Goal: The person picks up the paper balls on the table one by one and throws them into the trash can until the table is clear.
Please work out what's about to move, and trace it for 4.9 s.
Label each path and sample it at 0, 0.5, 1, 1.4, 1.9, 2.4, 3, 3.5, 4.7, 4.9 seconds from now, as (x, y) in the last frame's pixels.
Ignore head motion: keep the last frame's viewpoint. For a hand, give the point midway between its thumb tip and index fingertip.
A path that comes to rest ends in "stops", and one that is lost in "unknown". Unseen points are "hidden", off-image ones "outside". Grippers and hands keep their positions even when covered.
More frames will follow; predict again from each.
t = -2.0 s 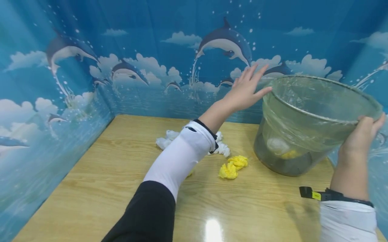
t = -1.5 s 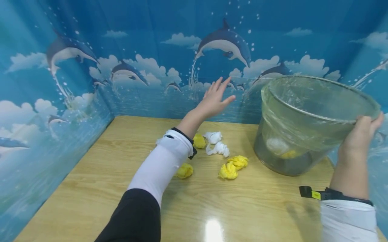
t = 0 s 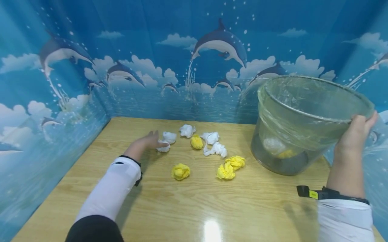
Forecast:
crumpled white paper ball: (163, 147) (164, 145) (164, 145) (165, 146) (164, 145) (164, 146) (163, 147) (162, 147) (166, 129) (173, 122)
left hand: (163, 137) (165, 146) (165, 144) (166, 146) (165, 147) (164, 148) (164, 148) (163, 148) (167, 130) (174, 123)

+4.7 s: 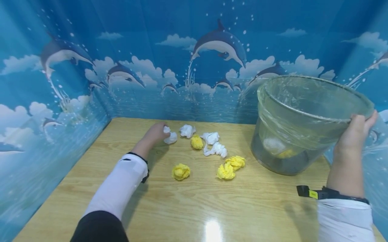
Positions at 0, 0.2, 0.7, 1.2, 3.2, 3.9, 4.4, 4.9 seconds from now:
crumpled white paper ball: (166, 130) (173, 123) (196, 113) (222, 99) (299, 93) hidden hidden hidden
left hand: (167, 130) (174, 124) (199, 113) (226, 100) (306, 90) (283, 84) (239, 83) (198, 93)

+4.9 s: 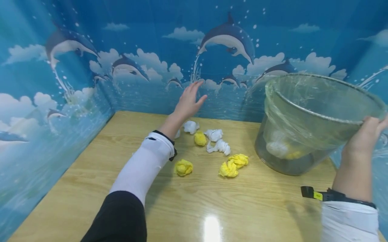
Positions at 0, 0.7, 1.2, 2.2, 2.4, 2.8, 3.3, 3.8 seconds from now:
left hand: (204, 89) (175, 105) (175, 119) (178, 133) stops

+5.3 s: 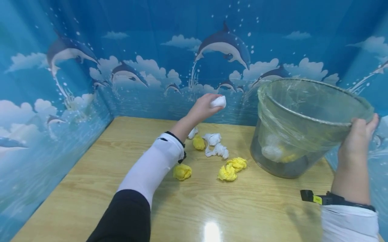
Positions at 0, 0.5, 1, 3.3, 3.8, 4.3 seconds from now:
crumpled white paper ball: (219, 101) (251, 89) (278, 82) hidden hidden hidden
left hand: (222, 102) (254, 89) (283, 82) (249, 78) (209, 85) (195, 99)

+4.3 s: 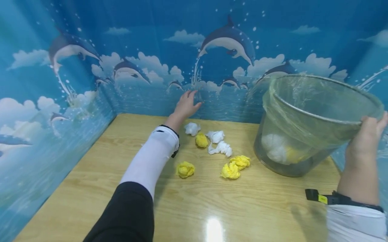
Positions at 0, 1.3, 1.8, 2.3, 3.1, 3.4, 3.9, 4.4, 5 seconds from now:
crumpled white paper ball: (192, 128) (195, 129) (196, 129) (196, 131) (196, 132) (195, 132) (194, 132) (194, 126) (202, 111)
left hand: (198, 97) (193, 125) (197, 128) (198, 129) (197, 133) (195, 133) (195, 134) (194, 126) (203, 110)

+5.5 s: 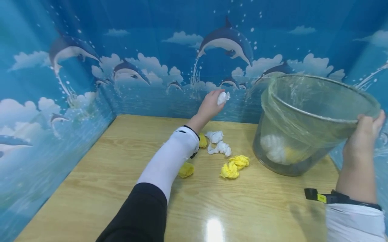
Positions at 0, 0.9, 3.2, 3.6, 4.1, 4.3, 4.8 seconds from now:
crumpled white paper ball: (223, 98) (273, 69) hidden hidden hidden hidden hidden
left hand: (225, 96) (276, 66) (259, 74) (233, 89) (213, 110) (210, 117) (206, 129)

